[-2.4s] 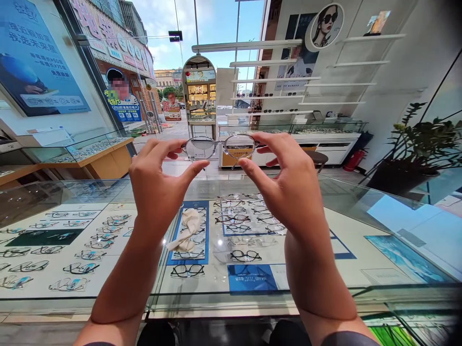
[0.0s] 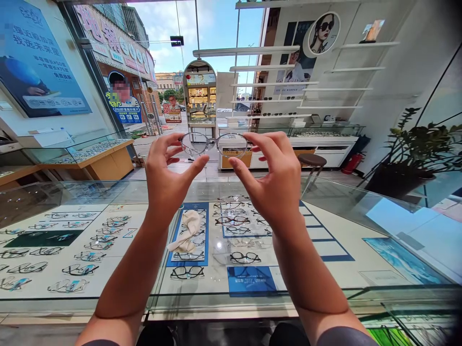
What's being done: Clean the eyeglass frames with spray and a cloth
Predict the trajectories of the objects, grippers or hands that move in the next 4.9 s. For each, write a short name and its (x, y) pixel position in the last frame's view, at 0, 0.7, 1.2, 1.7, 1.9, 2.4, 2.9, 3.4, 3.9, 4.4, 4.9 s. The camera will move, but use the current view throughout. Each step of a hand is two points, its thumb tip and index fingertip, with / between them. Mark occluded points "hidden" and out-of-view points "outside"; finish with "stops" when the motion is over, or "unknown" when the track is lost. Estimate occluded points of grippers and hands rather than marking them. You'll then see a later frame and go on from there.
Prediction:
clear thin-rimmed eyeglasses: (215, 143) (212, 141) (214, 145) (215, 146) (215, 146) (217, 147) (216, 147) (214, 149) (213, 151) (209, 183) (204, 196)
left hand: (206, 158)/(186, 136) (205, 154)/(179, 131) (208, 159)/(180, 133) (207, 163)/(175, 134) (208, 161)/(177, 136) (206, 159)/(182, 134) (212, 159)/(186, 136) (210, 159)/(185, 133) (205, 159)/(184, 132) (209, 178)/(225, 168) (215, 177)/(221, 175)
right hand: (235, 157)/(237, 134) (235, 158)/(237, 127) (262, 148)/(254, 139) (261, 144)/(253, 141) (260, 143)/(252, 142) (260, 144)/(254, 143) (255, 144)/(247, 141) (251, 144)/(244, 140) (246, 151)/(240, 145) (218, 188)/(213, 183) (217, 198)/(214, 195)

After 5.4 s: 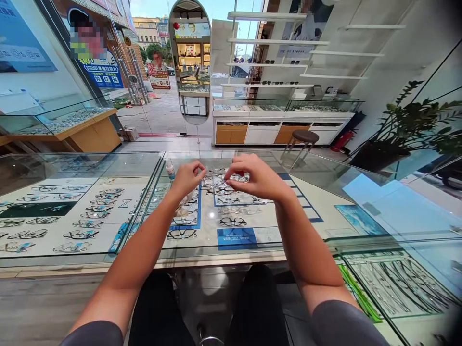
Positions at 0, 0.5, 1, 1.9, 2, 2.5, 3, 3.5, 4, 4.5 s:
clear thin-rimmed eyeglasses: (214, 177) (221, 186) hidden hidden hidden hidden hidden hidden hidden hidden
dark round-rimmed eyeglasses: (224, 192) (224, 193) (224, 193) (214, 163) (211, 163) (200, 162) (196, 164) (199, 165) (203, 171) (195, 166)
left hand: (205, 171)/(203, 173) (219, 185)/(218, 186) (222, 191)/(221, 189) (212, 167)/(211, 170) (207, 164)/(207, 166) (202, 164)/(200, 164) (198, 169)/(199, 169) (200, 171)/(201, 171) (205, 175)/(205, 175) (198, 169)/(198, 169)
right hand: (227, 181)/(227, 183) (229, 200)/(227, 201) (228, 203)/(226, 203) (236, 169)/(238, 171) (231, 172)/(232, 173) (201, 166)/(205, 169) (204, 169)/(208, 172) (219, 160)/(227, 155) (210, 168)/(222, 152) (219, 170)/(217, 156)

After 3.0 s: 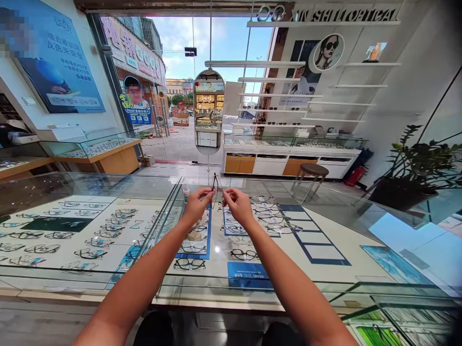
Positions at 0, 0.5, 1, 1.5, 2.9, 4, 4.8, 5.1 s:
dark round-rimmed eyeglasses: (215, 187) (217, 189) (221, 195) (214, 189) (216, 192) (228, 189) (225, 191) (220, 195)
small spray bottle: (186, 192) (186, 192) (186, 192) (186, 192) (186, 192) (184, 191) (196, 192) (199, 195)
left hand: (214, 193)/(214, 193) (215, 195)/(216, 195) (220, 199)/(219, 200) (215, 193)/(214, 193) (217, 197)/(210, 195) (192, 188)/(189, 186) (189, 173)/(198, 191) (197, 181)/(203, 200)
right hand: (221, 193)/(223, 197) (234, 185)/(241, 182) (225, 192)/(237, 179) (233, 196)/(232, 182) (213, 204)/(212, 195) (225, 193)/(222, 188) (223, 194)/(219, 195) (219, 197)/(215, 200)

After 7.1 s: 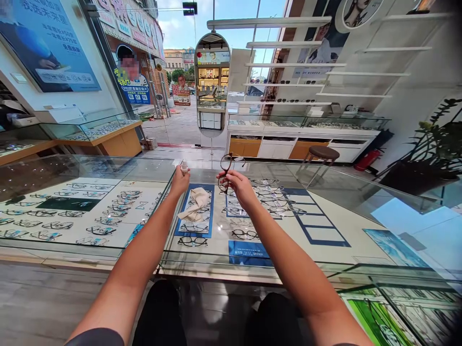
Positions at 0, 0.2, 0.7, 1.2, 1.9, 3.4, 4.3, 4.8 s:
beige cleaning cloth: (196, 204) (196, 204) (196, 204) (196, 204) (200, 199) (210, 193) (220, 190) (226, 186)

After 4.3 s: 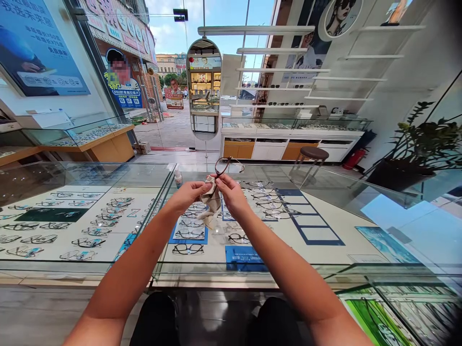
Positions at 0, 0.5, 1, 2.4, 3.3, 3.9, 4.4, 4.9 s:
dark round-rimmed eyeglasses: (219, 177) (217, 176) (216, 177) (219, 178) (218, 181) (218, 181) (222, 178) (212, 189)
beige cleaning cloth: (210, 200) (215, 196) (214, 199) (214, 195) (211, 198) (211, 199) (212, 194) (208, 185)
left hand: (214, 184)/(209, 194) (214, 186)/(218, 183) (214, 187)/(218, 188) (221, 195)/(219, 191) (221, 194)/(219, 190) (222, 194)/(218, 189) (208, 177)/(214, 185) (205, 173)/(210, 181)
right hand: (216, 180)/(211, 177) (216, 181)/(214, 179) (216, 181)/(212, 179) (220, 179)/(212, 180) (218, 183)/(213, 184) (218, 183)/(213, 183) (224, 176)/(217, 178) (211, 187)/(207, 192)

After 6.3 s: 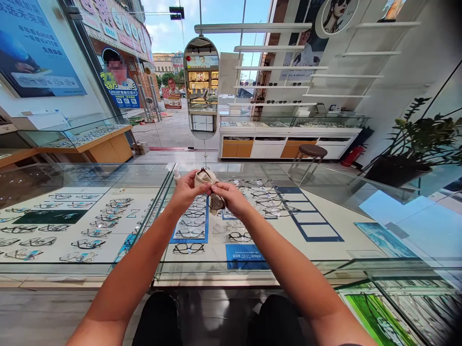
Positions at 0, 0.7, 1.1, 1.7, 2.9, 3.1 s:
dark round-rimmed eyeglasses: (211, 188) (209, 188) (218, 179) (231, 169) (216, 182) (208, 174)
beige cleaning cloth: (206, 184) (205, 184) (190, 177) (195, 205) (196, 215) (196, 215)
left hand: (212, 184)/(208, 178) (211, 180)/(205, 180) (184, 164)/(187, 169) (201, 189)/(201, 191) (212, 185)/(201, 169) (205, 177)/(190, 167)
right hand: (211, 186)/(208, 194) (208, 187)/(205, 196) (221, 177)/(215, 182) (235, 167)/(229, 173) (219, 180)/(217, 182) (216, 184)/(222, 168)

